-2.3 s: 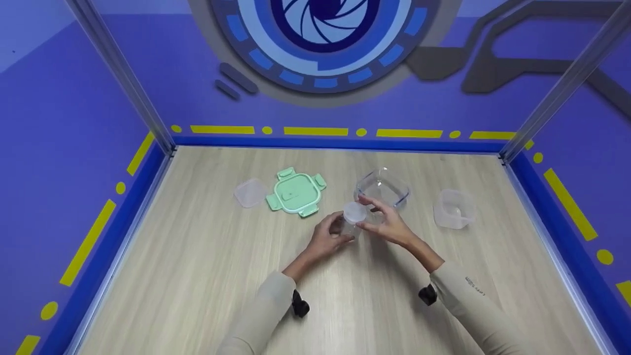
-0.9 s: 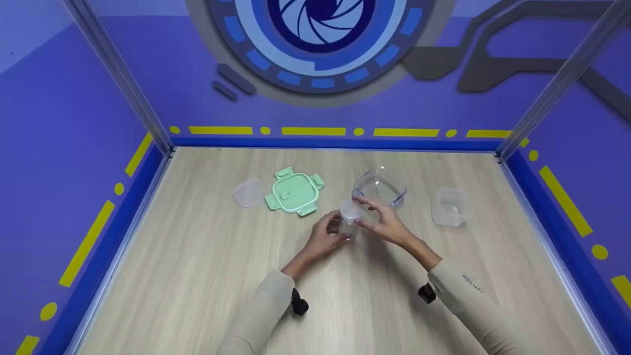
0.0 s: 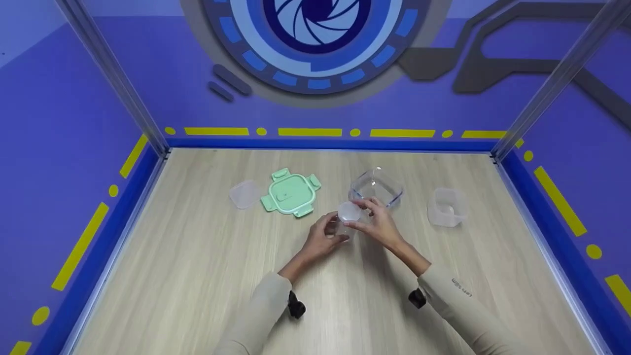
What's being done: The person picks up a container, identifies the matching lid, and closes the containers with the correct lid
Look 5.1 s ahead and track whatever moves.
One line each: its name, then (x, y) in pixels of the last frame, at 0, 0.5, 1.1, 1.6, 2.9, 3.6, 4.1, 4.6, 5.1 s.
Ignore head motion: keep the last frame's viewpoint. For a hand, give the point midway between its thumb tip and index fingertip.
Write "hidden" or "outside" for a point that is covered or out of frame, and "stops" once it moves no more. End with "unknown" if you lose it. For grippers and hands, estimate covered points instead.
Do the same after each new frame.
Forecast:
small clear cylindrical jar: (345, 226) (346, 226) (345, 226) (345, 227) (305, 235) (251, 221) (218, 206) (211, 200) (211, 200)
round translucent jar lid: (349, 211) (350, 211) (349, 213) (349, 214) (305, 222) (247, 211) (213, 195) (206, 188) (206, 189)
left hand: (349, 228) (351, 227) (351, 226) (351, 227) (310, 236) (256, 225) (224, 213) (216, 207) (215, 211)
right hand: (352, 217) (353, 215) (352, 216) (351, 217) (469, 201) (462, 217) (457, 217) stops

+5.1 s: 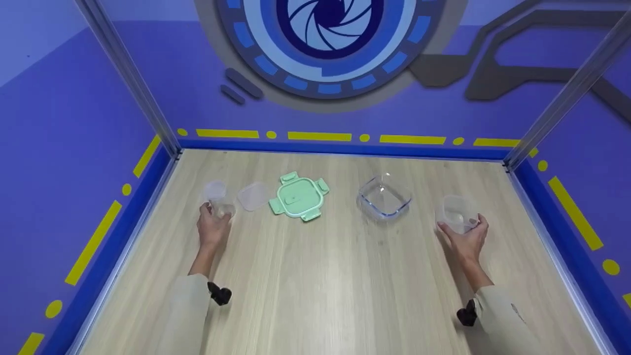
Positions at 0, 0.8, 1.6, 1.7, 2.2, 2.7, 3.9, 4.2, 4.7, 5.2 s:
square translucent plastic container: (456, 216) (452, 217) (393, 218) (384, 220) (351, 241) stops
square translucent plastic lid: (253, 196) (253, 196) (253, 196) (253, 196) (253, 196) (253, 196) (254, 195) (254, 194) (251, 190) (261, 180)
left hand: (223, 212) (230, 226) (236, 227) (236, 227) (237, 226) (245, 221) (249, 209) (253, 208) (256, 204) (264, 197)
right hand: (464, 223) (460, 222) (403, 226) (393, 229) (365, 243) (363, 244) stops

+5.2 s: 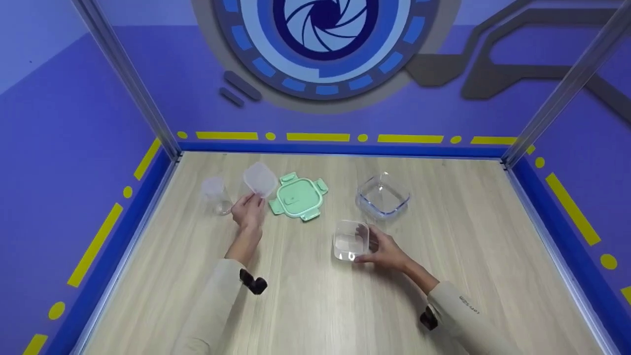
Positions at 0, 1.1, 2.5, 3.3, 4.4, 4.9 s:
square translucent plastic lid: (260, 180) (346, 233) stops
left hand: (264, 197) (331, 236) (352, 242) (352, 243) (348, 233) (341, 229)
right hand: (360, 246) (360, 245) (360, 244) (360, 244) (363, 241) (368, 236)

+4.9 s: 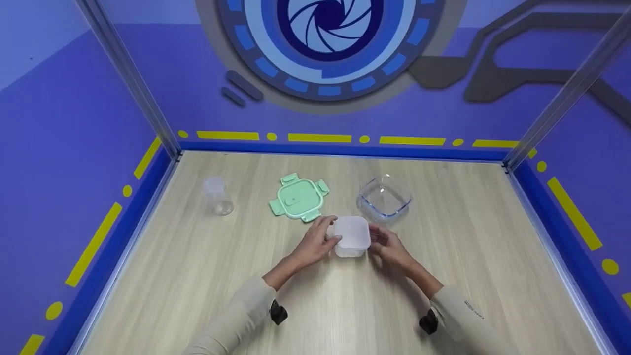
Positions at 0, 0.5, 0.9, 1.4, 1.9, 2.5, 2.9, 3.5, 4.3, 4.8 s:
left hand: (343, 230) (353, 234) (353, 235) (352, 236) (342, 233) (349, 239) (350, 238) (358, 244) stops
right hand: (369, 238) (360, 238) (360, 238) (361, 239) (366, 240) (359, 245) stops

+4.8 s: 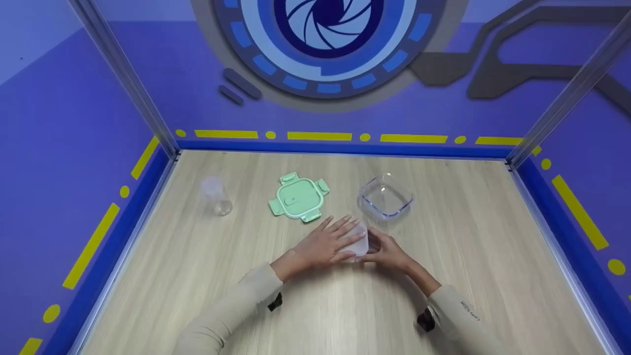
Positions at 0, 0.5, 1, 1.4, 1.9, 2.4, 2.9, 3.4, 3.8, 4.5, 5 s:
square translucent plastic container: (351, 244) (356, 248) (405, 245) (434, 222) (447, 206) (452, 202) stops
square translucent plastic lid: (351, 238) (355, 242) (406, 240) (436, 216) (450, 201) (454, 196) stops
square clear glass container: (385, 197) (385, 197) (385, 197) (385, 197) (385, 197) (385, 197) (385, 197) (385, 197) (385, 197) (381, 200) (373, 211)
left hand: (362, 247) (357, 245) (309, 232) (290, 238) (283, 237) (283, 230) stops
right hand: (360, 243) (366, 249) (416, 249) (445, 229) (456, 215) (462, 214) (463, 225) (432, 221) (417, 212) (398, 211) (393, 222)

